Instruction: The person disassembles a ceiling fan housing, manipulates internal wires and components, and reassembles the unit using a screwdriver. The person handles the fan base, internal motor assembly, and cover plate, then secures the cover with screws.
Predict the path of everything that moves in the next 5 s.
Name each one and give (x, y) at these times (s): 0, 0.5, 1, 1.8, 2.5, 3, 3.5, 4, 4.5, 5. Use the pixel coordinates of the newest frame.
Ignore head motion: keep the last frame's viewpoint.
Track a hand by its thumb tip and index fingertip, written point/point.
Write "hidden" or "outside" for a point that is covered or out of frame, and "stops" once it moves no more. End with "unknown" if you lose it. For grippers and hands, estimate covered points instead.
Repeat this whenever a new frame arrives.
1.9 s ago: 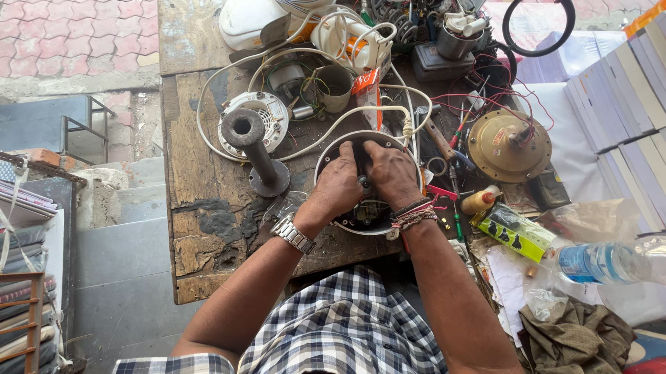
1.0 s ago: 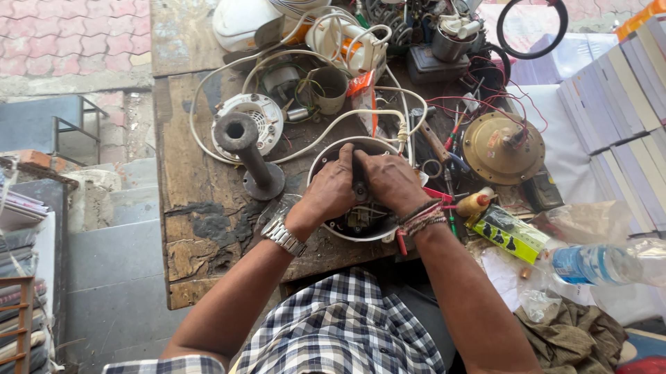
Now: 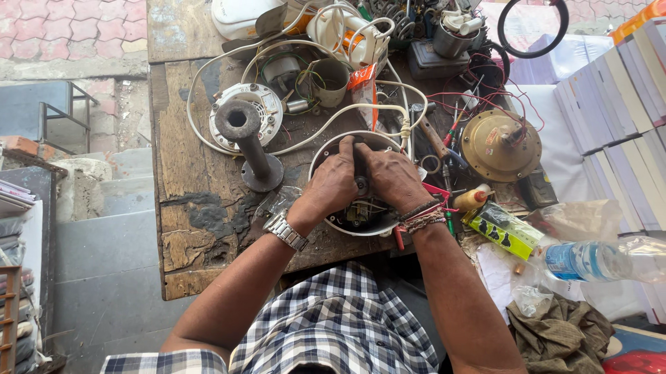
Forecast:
round white motor housing: (362, 183) (362, 183) (362, 184) (362, 185) (361, 187) (360, 187) (360, 187) (359, 185) (364, 188) (379, 196)
left hand: (348, 176)/(344, 136) (352, 182)/(347, 140) (348, 178)/(345, 136) (351, 180)/(344, 138) (350, 185)/(342, 143) (348, 183)/(343, 141) (346, 183)/(342, 143) (341, 170)/(345, 155) (343, 157)/(344, 140) (358, 149)/(361, 142)
right hand: (367, 169)/(358, 146) (371, 163)/(366, 150) (372, 166)/(359, 147) (372, 163)/(365, 142) (371, 162)/(364, 143) (367, 168)/(363, 146) (372, 160)/(365, 144) (383, 143)/(383, 135) (382, 145)/(385, 139) (403, 158)/(405, 151)

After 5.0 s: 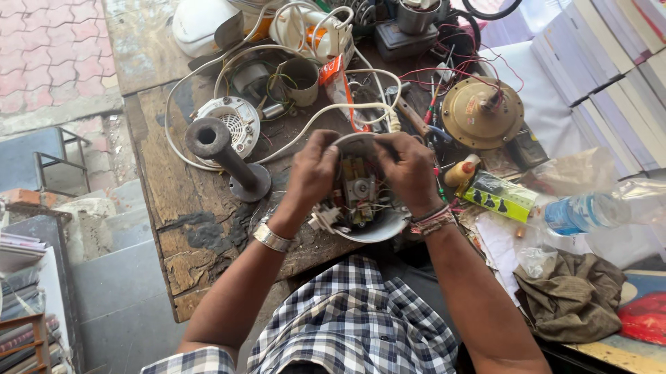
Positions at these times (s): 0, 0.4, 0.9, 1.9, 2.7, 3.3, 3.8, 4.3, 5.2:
round white motor housing: (362, 188) (373, 185) (381, 192) (380, 192) stops
left hand: (333, 145)/(335, 138) (347, 140)/(350, 135) (364, 151)/(368, 141) (364, 148)/(369, 139) (367, 152)/(372, 140) (365, 163)/(371, 135) (363, 176)/(368, 174) (363, 174)/(365, 172) (356, 176)/(356, 176)
right hand: (377, 146)/(379, 139) (387, 160)/(384, 149) (384, 161)/(380, 144) (380, 163)/(374, 152) (382, 159)/(376, 149) (384, 158)/(376, 150) (386, 162)/(377, 152) (381, 165)/(376, 154) (377, 168)/(377, 151)

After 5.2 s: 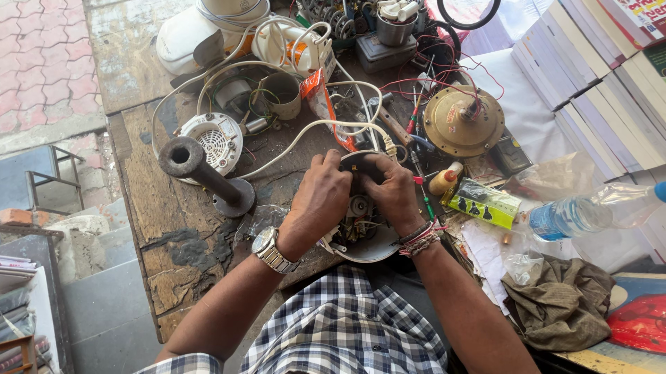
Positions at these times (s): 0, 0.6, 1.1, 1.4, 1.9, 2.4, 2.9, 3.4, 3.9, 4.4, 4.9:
round white motor housing: (362, 205) (362, 205) (361, 205) (358, 202) (339, 188) stops
left hand: (340, 186)/(340, 186) (341, 184)/(341, 184) (340, 184)/(343, 183) (337, 180)/(341, 174) (314, 165)/(321, 158) (315, 177)/(315, 165) (317, 177)/(314, 162) (321, 179)/(317, 163) stops
right hand: (361, 176)/(360, 160) (359, 175)/(358, 158) (360, 170)/(356, 160) (356, 167)/(354, 152) (334, 156)/(335, 147) (331, 156)/(325, 149) stops

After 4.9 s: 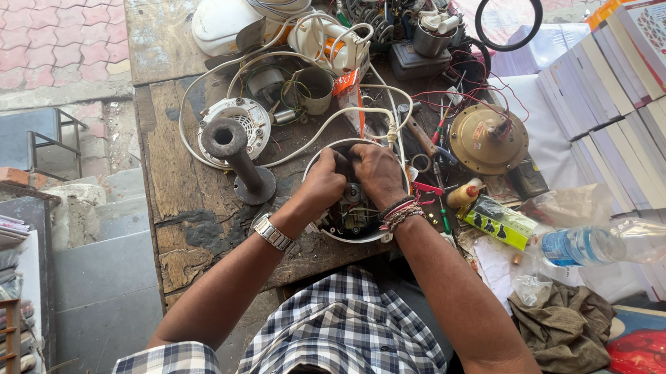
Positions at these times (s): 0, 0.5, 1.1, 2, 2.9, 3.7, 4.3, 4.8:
round white motor housing: (355, 190) (355, 191) (355, 192) (399, 200) (372, 209) (377, 174) stops
left hand: (342, 181)/(343, 165) (340, 181)/(341, 163) (344, 182)/(343, 162) (386, 165)/(391, 149) (338, 182)/(354, 157) (381, 171)/(379, 154) (374, 176)/(371, 166) (381, 194)/(370, 191)
right hand: (357, 159)/(350, 152) (351, 161)/(354, 156) (351, 160)/(355, 157) (404, 166)/(404, 156) (399, 236)/(403, 205) (397, 197)/(415, 166) (396, 200)/(413, 168) (398, 208)/(413, 175)

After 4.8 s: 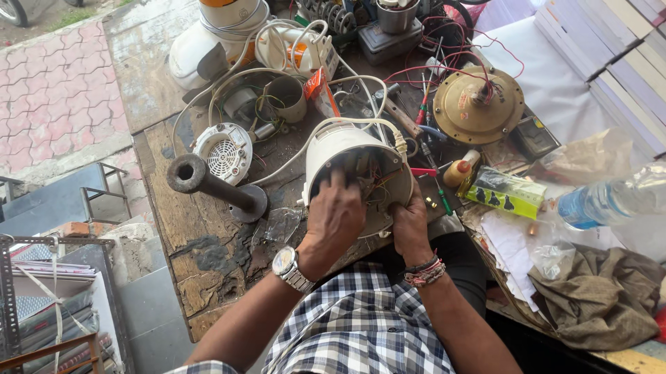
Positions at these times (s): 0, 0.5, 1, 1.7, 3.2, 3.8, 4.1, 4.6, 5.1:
round white motor housing: (358, 179) (353, 178) (350, 173) (348, 164) (344, 171) (349, 167) stops
left hand: (359, 196)/(349, 195) (349, 176)/(341, 175) (343, 158)/(341, 156) (309, 150)/(305, 155) (345, 166)/(351, 155) (343, 157)/(333, 132) (342, 157)/(339, 153) (343, 158)/(343, 154) (344, 156)/(343, 148)
right hand: (389, 205)/(399, 167) (384, 199)/(391, 166) (379, 183)/(382, 154) (381, 177)/(387, 149) (379, 182)/(381, 148) (383, 183)/(387, 148) (386, 185)/(386, 149) (371, 147)/(371, 133) (371, 143)/(371, 136)

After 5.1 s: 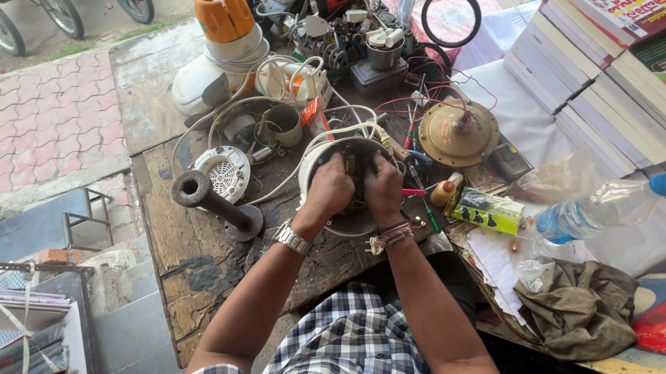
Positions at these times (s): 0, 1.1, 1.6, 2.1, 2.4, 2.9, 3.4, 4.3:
left hand: (342, 173)/(342, 165) (341, 180)/(341, 170) (348, 183)/(348, 168) (349, 190)/(350, 177) (351, 189)/(350, 167) (352, 191)/(353, 171) (346, 192)/(351, 175) (350, 188)/(351, 174)

